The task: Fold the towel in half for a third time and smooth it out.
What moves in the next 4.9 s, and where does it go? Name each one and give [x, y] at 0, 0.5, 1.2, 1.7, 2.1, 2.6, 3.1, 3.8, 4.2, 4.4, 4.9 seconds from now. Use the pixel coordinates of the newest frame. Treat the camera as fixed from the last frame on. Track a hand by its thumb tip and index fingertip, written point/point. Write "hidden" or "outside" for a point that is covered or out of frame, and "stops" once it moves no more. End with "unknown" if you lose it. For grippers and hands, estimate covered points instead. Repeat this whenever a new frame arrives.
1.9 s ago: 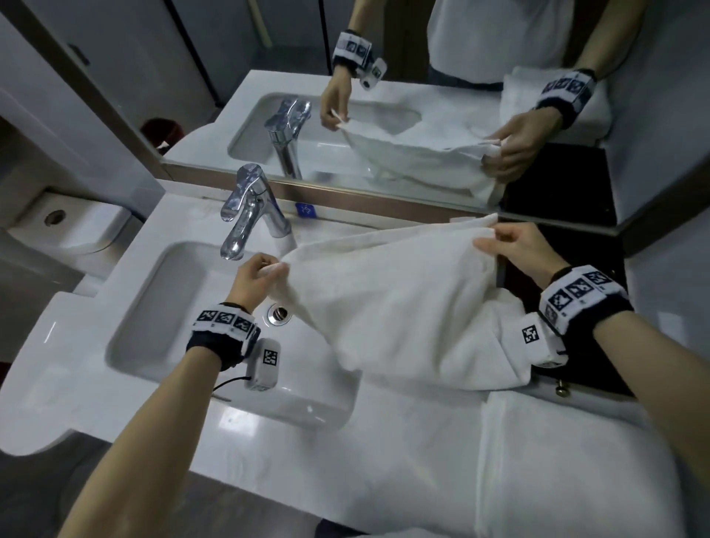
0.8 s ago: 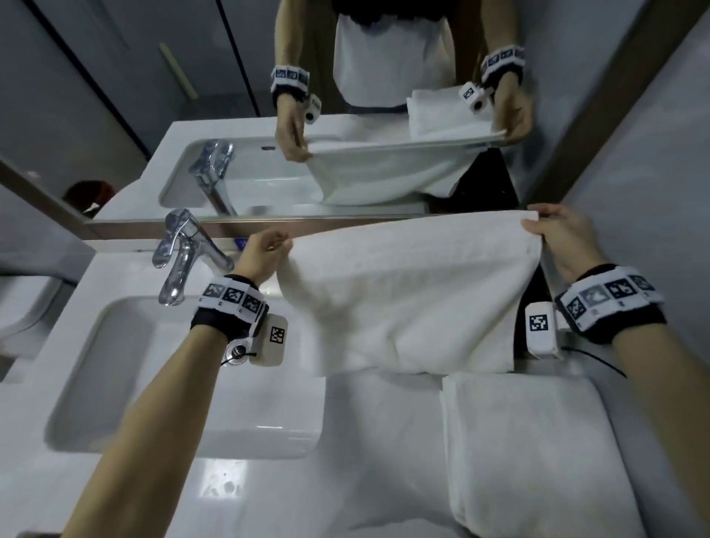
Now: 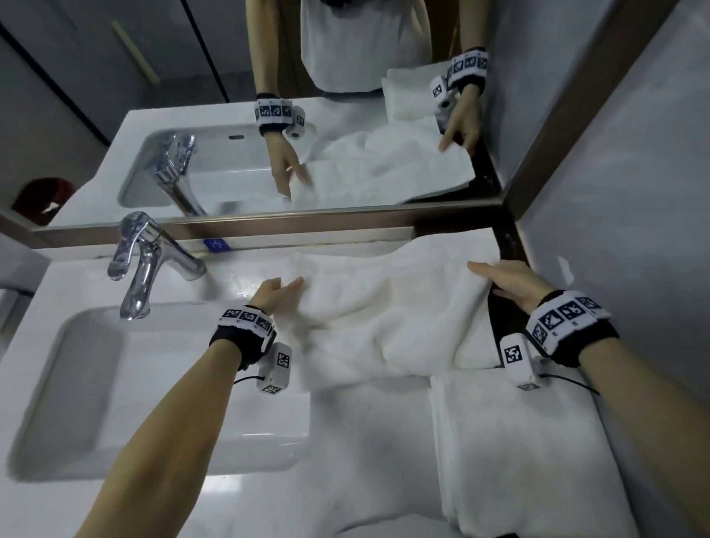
white towel: [390, 311] [389, 292] [385, 304] [403, 313] [403, 313] [399, 309] [414, 343] [408, 358] [415, 366] [418, 378] [412, 351]
left hand: [301, 277]/[293, 291] [273, 249]/[276, 259] [277, 268]/[279, 275] [304, 308]/[302, 318] [296, 318]/[297, 327] [280, 320]/[284, 320] [303, 366]/[295, 380] [287, 387]/[290, 382] [297, 450]/[275, 426] [283, 450]/[282, 443] [268, 384]/[266, 388]
right hand: [467, 262]/[470, 269] [483, 222]/[481, 232] [479, 228]/[470, 232] [482, 270]/[488, 281] [484, 297]/[491, 298] [497, 297]/[495, 274] [508, 333]/[527, 345] [545, 381]/[539, 376] [550, 437]/[560, 396] [559, 459]/[540, 421] [566, 360]/[555, 360]

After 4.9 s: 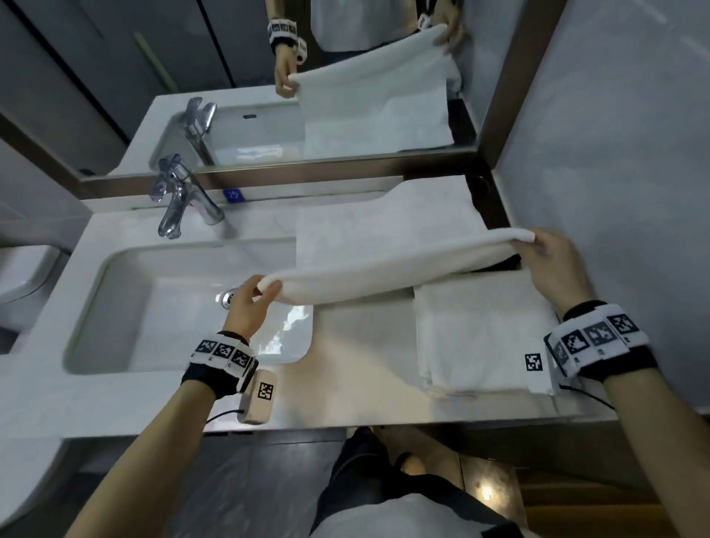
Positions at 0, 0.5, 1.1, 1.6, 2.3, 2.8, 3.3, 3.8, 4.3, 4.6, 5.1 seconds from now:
white towel: [394, 246] [380, 210] [384, 221] [382, 221] [385, 214] [387, 215] [383, 213] [386, 201] [385, 216] stops
left hand: [278, 284]/[276, 288] [279, 196]/[276, 205] [309, 208]/[300, 200] [307, 220]/[299, 203] [294, 261]/[309, 247] [320, 256]/[318, 246] [316, 253]/[316, 242] [299, 231]/[301, 218] [331, 259]/[324, 248] [366, 263]/[366, 244] [368, 212]/[369, 191]
right hand: [514, 240]/[508, 246] [481, 149]/[483, 164] [444, 173]/[463, 172] [436, 178]/[445, 180] [481, 219]/[468, 218] [455, 219]/[479, 213] [459, 215]/[475, 221] [482, 188]/[483, 179] [474, 226]/[488, 204] [413, 235]/[412, 214] [397, 202]/[399, 176]

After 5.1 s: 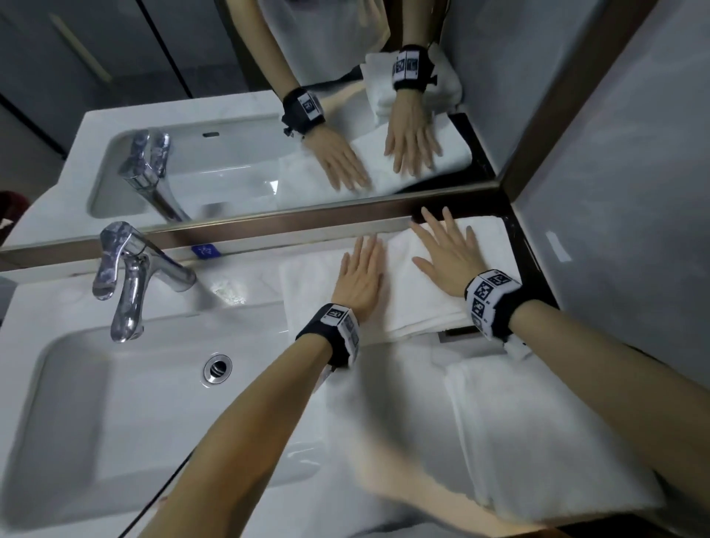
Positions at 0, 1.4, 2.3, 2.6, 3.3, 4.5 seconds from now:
white towel: [399, 280] [428, 275] [425, 269] [404, 276] [354, 283] [341, 294]
left hand: [381, 272]/[377, 243] [414, 269]/[404, 241] [410, 284]/[406, 249] [316, 278]/[291, 265] [320, 278]/[302, 279] [315, 287]/[290, 254]
right hand: [416, 259]/[414, 225] [493, 255]/[511, 221] [481, 246]/[484, 231] [432, 240]/[428, 208] [378, 264]/[370, 248] [343, 284]/[347, 249]

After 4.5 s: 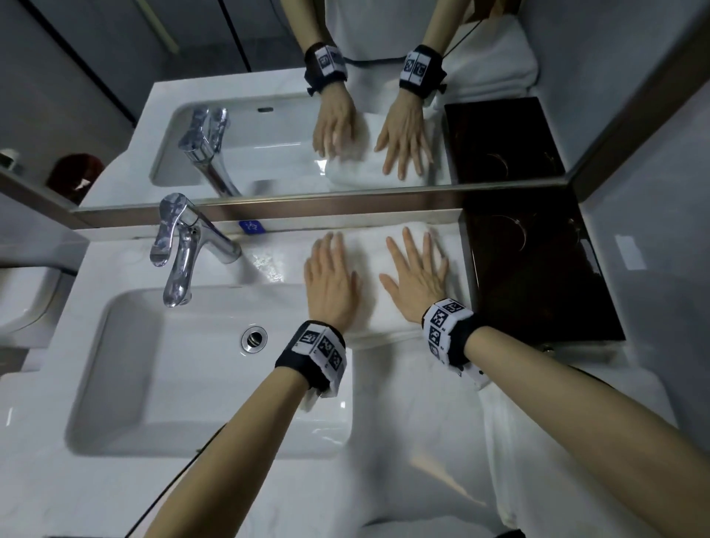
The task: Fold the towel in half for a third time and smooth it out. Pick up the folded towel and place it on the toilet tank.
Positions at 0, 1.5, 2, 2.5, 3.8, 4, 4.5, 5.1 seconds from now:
white towel: [379, 283] [507, 372] [619, 454] [598, 445] [422, 484] [375, 514] outside outside
stack of folded white towels: [571, 471] [571, 471] [571, 471] [571, 471] [423, 504] [392, 527] outside outside
left hand: [354, 273]/[332, 238] [437, 365]/[432, 345] [547, 463]/[529, 428] [601, 463]/[587, 407] outside/[382, 490] outside/[343, 528] outside outside
right hand: [382, 273]/[391, 238] [564, 374]/[585, 335] [703, 464]/outside [626, 450]/[647, 402] [486, 516]/[489, 458] outside/[428, 502] outside outside

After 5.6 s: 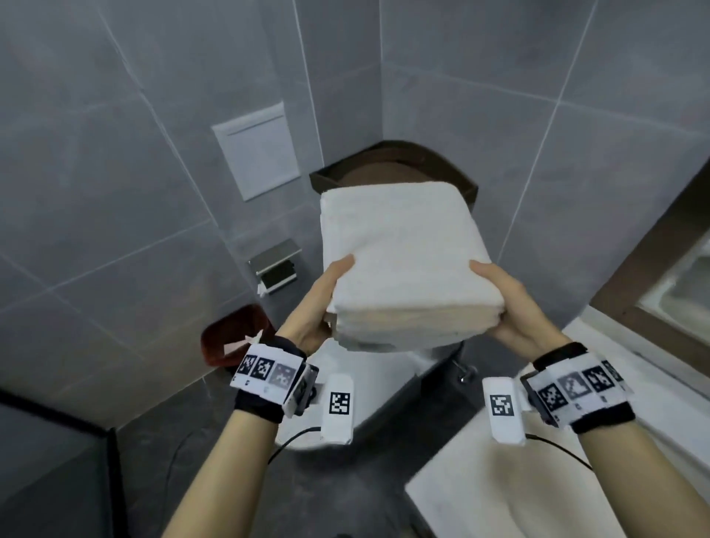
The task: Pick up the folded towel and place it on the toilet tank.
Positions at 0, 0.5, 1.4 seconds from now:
white towel: [405, 246] [387, 136] [375, 150]
stack of folded white towels: [410, 305] [372, 166] [383, 163]
left hand: [358, 261]/[373, 268] [346, 147]/[365, 165] [362, 169]/[354, 176]
right hand: [470, 266]/[449, 263] [443, 142]/[428, 141] [415, 145]/[415, 147]

